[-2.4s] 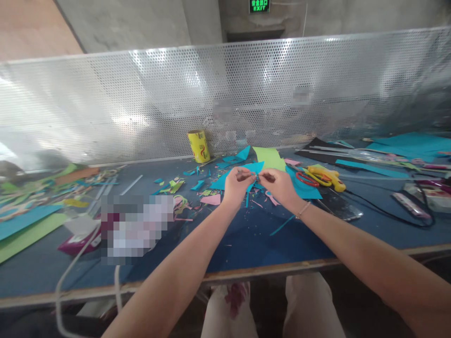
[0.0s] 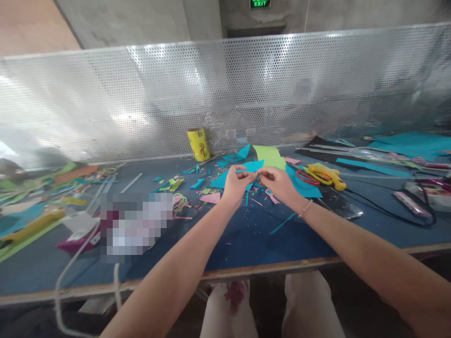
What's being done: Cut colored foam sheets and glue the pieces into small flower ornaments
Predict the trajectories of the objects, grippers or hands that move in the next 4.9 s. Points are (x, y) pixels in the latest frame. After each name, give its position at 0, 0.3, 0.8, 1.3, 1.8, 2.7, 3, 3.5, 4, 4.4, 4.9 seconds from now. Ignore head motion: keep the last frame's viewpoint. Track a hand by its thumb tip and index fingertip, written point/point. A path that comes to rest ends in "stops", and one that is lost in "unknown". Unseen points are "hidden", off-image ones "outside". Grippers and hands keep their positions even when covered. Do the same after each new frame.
left hand: (257, 175)/(245, 169) (256, 174)/(245, 168) (258, 174)/(249, 169) (259, 176)/(250, 171) (258, 174)/(250, 171) (262, 176)/(256, 178) (261, 176)/(257, 176) (259, 177)/(259, 178) stops

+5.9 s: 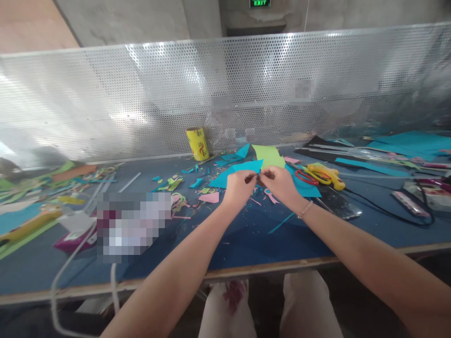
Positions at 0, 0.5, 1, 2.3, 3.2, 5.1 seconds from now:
small foam piece: (258, 174) (258, 173) (259, 173) (257, 173) (256, 173) (272, 175)
small multicolored foam flower: hidden hidden hidden hidden (178, 200) (167, 185)
left hand: (254, 178)/(259, 180) (256, 178)/(259, 179) (257, 176)/(256, 178) (256, 175)/(256, 179) (255, 176)/(254, 180) (199, 182)/(188, 181)
right hand: (261, 177)/(260, 178) (260, 175)/(259, 176) (261, 177)/(260, 179) (259, 177)/(256, 178) (259, 177)/(256, 179) (270, 180)/(269, 179)

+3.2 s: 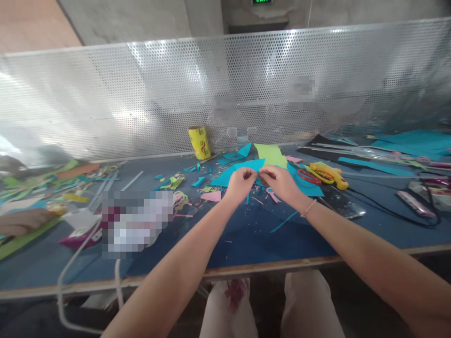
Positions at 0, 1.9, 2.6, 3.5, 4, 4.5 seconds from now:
small foam piece: (259, 172) (274, 174) (274, 176) (274, 173) (268, 178) (268, 179)
small multicolored foam flower: (180, 198) (169, 184) (273, 197) (265, 189) stops
left hand: (257, 174)/(256, 179) (202, 181)/(190, 179) (279, 196)/(263, 188) (264, 186)/(262, 185) stops
right hand: (261, 175)/(258, 178) (272, 179)/(271, 178) (274, 183)/(273, 182) (271, 177)/(270, 176) (271, 183)/(267, 181) (272, 184)/(268, 183)

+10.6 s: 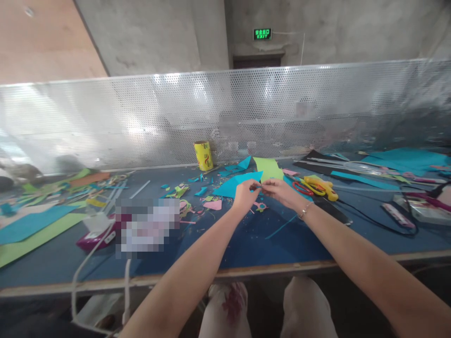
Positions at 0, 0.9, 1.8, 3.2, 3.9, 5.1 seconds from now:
small foam piece: (259, 186) (261, 185) (260, 185) (254, 186) (252, 186) (248, 191)
yellow hot glue gun: (323, 188) (323, 188) (323, 188) (321, 177) (276, 179) (271, 185)
left hand: (260, 190)/(262, 187) (263, 186)/(260, 185) (261, 185)/(261, 184) (256, 185)/(253, 185) (254, 189)/(254, 188) (249, 195)/(251, 194)
right hand: (262, 188)/(262, 188) (262, 186)/(264, 186) (261, 186)/(264, 187) (315, 184)/(318, 184) (273, 189)/(271, 186) (272, 194)/(271, 194)

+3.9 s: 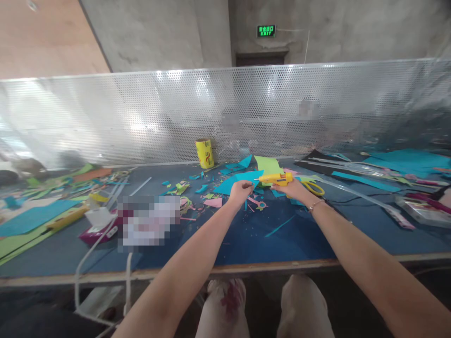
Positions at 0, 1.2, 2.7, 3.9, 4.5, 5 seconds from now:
small foam piece: (252, 185) (248, 189) (249, 190) (253, 184) (261, 187) (262, 187)
yellow hot glue gun: (276, 178) (271, 184) (271, 184) (323, 182) stops
left hand: (254, 188)/(254, 187) (249, 194)/(251, 192) (248, 194)/(250, 192) (252, 188)/(253, 185) (259, 191)/(259, 187) (261, 194)/(262, 189)
right hand: (273, 188)/(271, 185) (272, 193)/(271, 193) (273, 193)/(271, 193) (329, 172)/(334, 167) (264, 189)/(262, 191) (263, 191)/(262, 194)

